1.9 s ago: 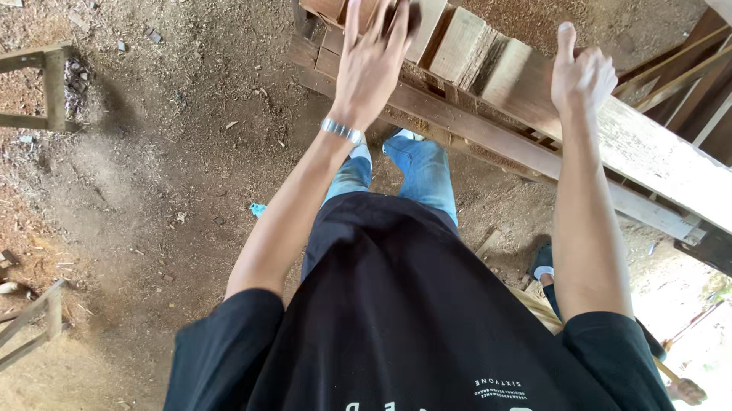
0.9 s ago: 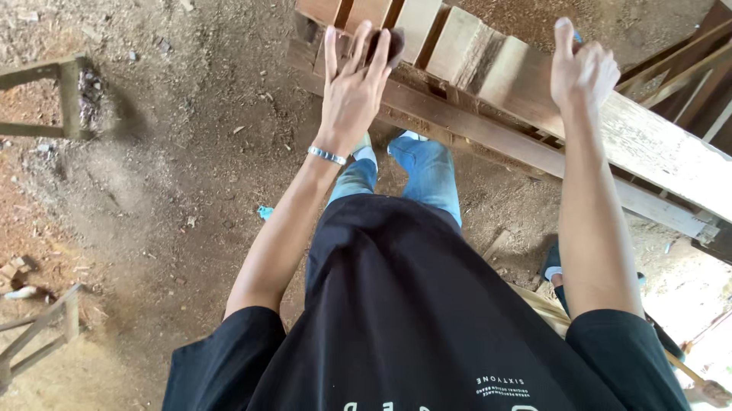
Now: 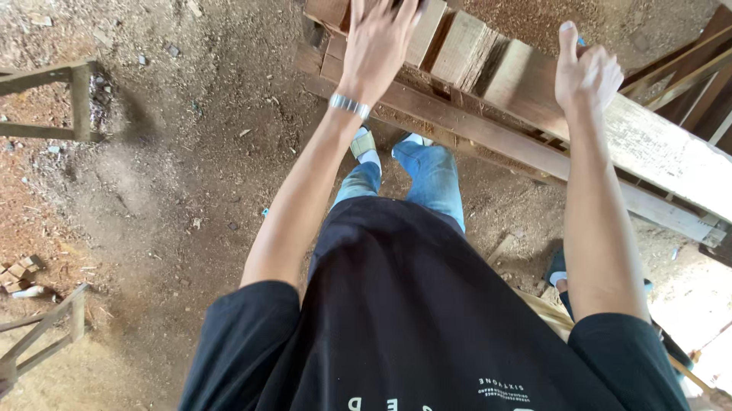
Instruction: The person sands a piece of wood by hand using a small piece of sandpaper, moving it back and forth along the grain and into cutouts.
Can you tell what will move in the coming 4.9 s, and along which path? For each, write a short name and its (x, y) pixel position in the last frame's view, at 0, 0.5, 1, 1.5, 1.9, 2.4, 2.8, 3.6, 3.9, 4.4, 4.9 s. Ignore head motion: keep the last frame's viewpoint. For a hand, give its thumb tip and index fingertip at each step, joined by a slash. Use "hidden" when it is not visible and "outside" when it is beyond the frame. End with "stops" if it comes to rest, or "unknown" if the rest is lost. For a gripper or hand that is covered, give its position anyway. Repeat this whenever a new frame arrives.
small brown sandpaper piece: (406, 5) (406, 7) (395, 20) (391, 16) (375, 54) (381, 46) (403, 9) (395, 67) (409, 10) (383, 79) (338, 84)
left hand: (414, 23)/outside (408, 38)/(408, 2) (396, 46)/(395, 7) (395, 43)/(392, 4) (384, 80)/(379, 42) (394, 65)/(390, 27) (411, 35)/outside (397, 93)/(404, 59) (413, 31)/(419, 4) (383, 106)/(395, 73) (426, 18)/(421, 9)
right hand: (569, 28)/(573, 76) (562, 38)/(574, 85) (560, 28)/(569, 75) (561, 28)/(569, 75) (560, 32)/(568, 76) (561, 28)/(564, 76) (557, 28)/(562, 73) (540, 37)/(550, 85) (538, 42)/(548, 86) (537, 36)/(546, 87) (540, 36)/(545, 79)

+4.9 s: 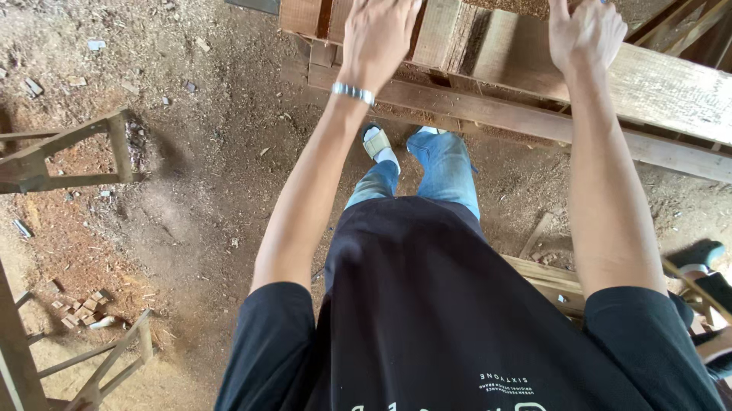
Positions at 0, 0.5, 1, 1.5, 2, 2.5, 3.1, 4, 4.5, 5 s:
small brown sandpaper piece: (335, 91) (294, 104) (325, 112) (343, 74) (353, 51) (387, 29) (480, 21) outside outside outside
left hand: (414, 1)/outside (273, 116)/(269, 105) (302, 123)/(309, 104) (319, 92)/(326, 76) (328, 62)/(332, 53) (357, 26)/(377, 33) (436, 34)/outside (412, 51)/outside (410, 31)/outside (407, 30)/outside
right hand: outside/(569, 32) (460, 15)/outside (387, 62)/(383, 4) (421, 82)/(409, 20) (416, 80)/(399, 42) (437, 43)/(436, 21) (488, 30)/(491, 23) (446, 17)/(457, 2) outside outside

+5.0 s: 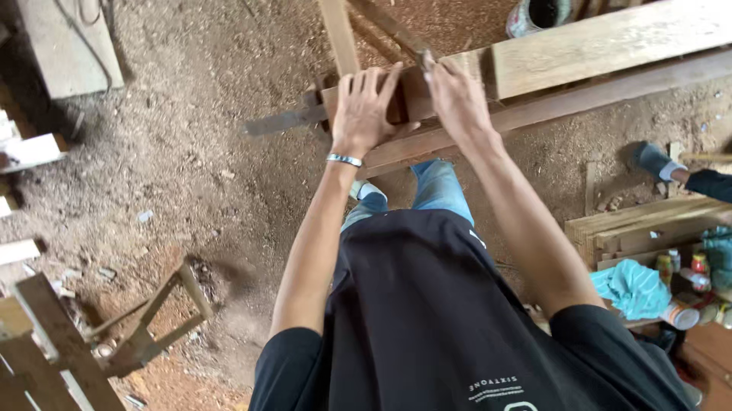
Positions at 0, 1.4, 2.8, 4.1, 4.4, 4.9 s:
small brown sandpaper piece: (428, 62) (430, 65) (430, 87) (425, 50) (434, 88) (428, 74)
right hand: (433, 77)/(430, 66) (429, 71)/(431, 71) (434, 101)/(440, 102) (428, 58)/(433, 63) (434, 100)/(437, 93) (431, 87)/(432, 76)

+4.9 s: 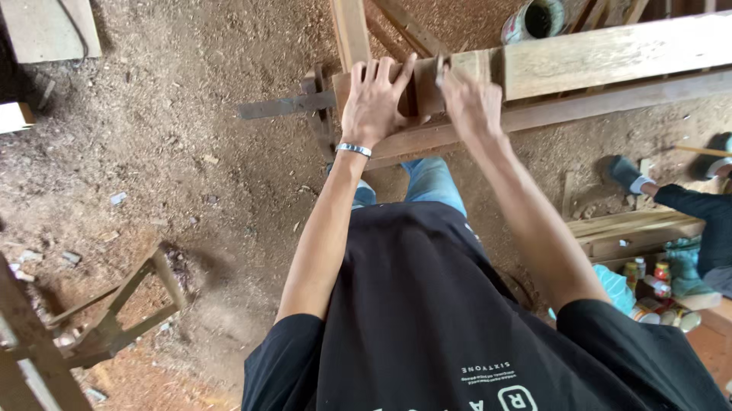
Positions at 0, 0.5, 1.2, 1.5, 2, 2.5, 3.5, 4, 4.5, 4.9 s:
small brown sandpaper piece: (440, 69) (436, 48) (443, 55) (444, 74) (441, 60) (438, 68) (439, 64) (423, 56) (432, 46) (439, 72)
left hand: (418, 126)/(411, 51) (423, 120)/(411, 51) (421, 123)/(410, 52) (409, 122)/(413, 50) (419, 124)/(405, 56) (408, 123)/(404, 55) (420, 124)/(401, 57) (420, 124)/(394, 52) (419, 123)/(391, 56) (418, 125)/(396, 60)
right hand: (442, 82)/(443, 71) (439, 55)/(441, 53) (445, 64)/(453, 75) (441, 86)/(446, 89) (439, 68)/(449, 70) (435, 79)/(448, 86) (439, 72)/(448, 82) (433, 66)/(440, 67) (438, 64)/(446, 69) (440, 85)/(445, 86)

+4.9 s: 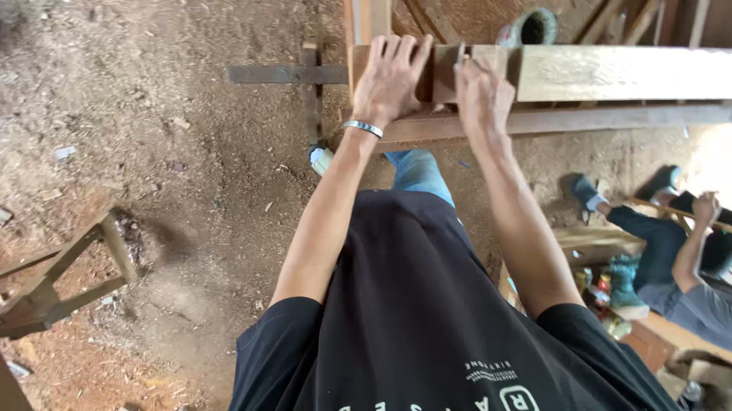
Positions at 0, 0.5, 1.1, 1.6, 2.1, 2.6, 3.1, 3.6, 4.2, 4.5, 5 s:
small brown sandpaper piece: (462, 55) (463, 44) (452, 23) (448, 28) (454, 32) (457, 28) (456, 23) (501, 71) (491, 95) (503, 82) (478, 91)
left hand: (433, 107)/(423, 35) (432, 110)/(424, 38) (433, 107)/(420, 33) (433, 110)/(417, 31) (429, 110)/(418, 32) (431, 112)/(416, 32) (431, 106)/(416, 29) (427, 110)/(416, 33) (440, 81)/(429, 48) (444, 93)/(442, 62) (473, 94)/(461, 84)
right hand: (462, 69)/(465, 71) (462, 55)/(462, 59) (456, 35)/(452, 35) (460, 27)/(457, 44) (453, 42)/(462, 52) (453, 36)/(463, 44) (453, 33)/(460, 43) (512, 68)/(500, 79) (503, 94)/(490, 97) (510, 79)/(498, 89) (484, 98)/(473, 93)

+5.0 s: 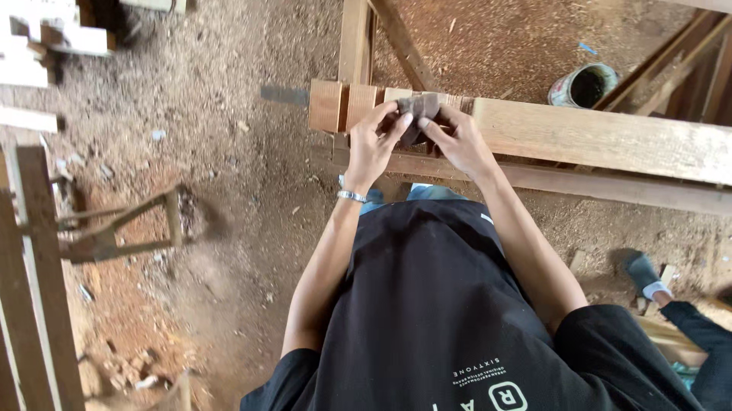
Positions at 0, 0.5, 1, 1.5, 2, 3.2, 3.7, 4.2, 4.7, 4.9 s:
small brown sandpaper piece: (417, 114) (367, 134) (353, 118) (357, 124) (368, 135) (369, 132) (355, 134) (345, 117) (358, 90) (362, 125)
left hand: (408, 116)/(403, 107) (360, 132)/(361, 128) (366, 128)/(344, 99) (363, 145)/(361, 120) (371, 157)/(373, 133) (376, 147)/(373, 122) (365, 149)/(360, 126) (360, 131)/(352, 106) (374, 110)/(366, 86) (366, 136)/(365, 113)
right hand: (421, 121)/(417, 117) (434, 128)/(433, 123) (521, 87)/(522, 89) (523, 87)/(524, 96) (525, 90)/(530, 102) (519, 86)/(526, 99) (524, 84)/(530, 96) (522, 84)/(528, 98) (524, 87)/(533, 104) (526, 85)/(532, 98)

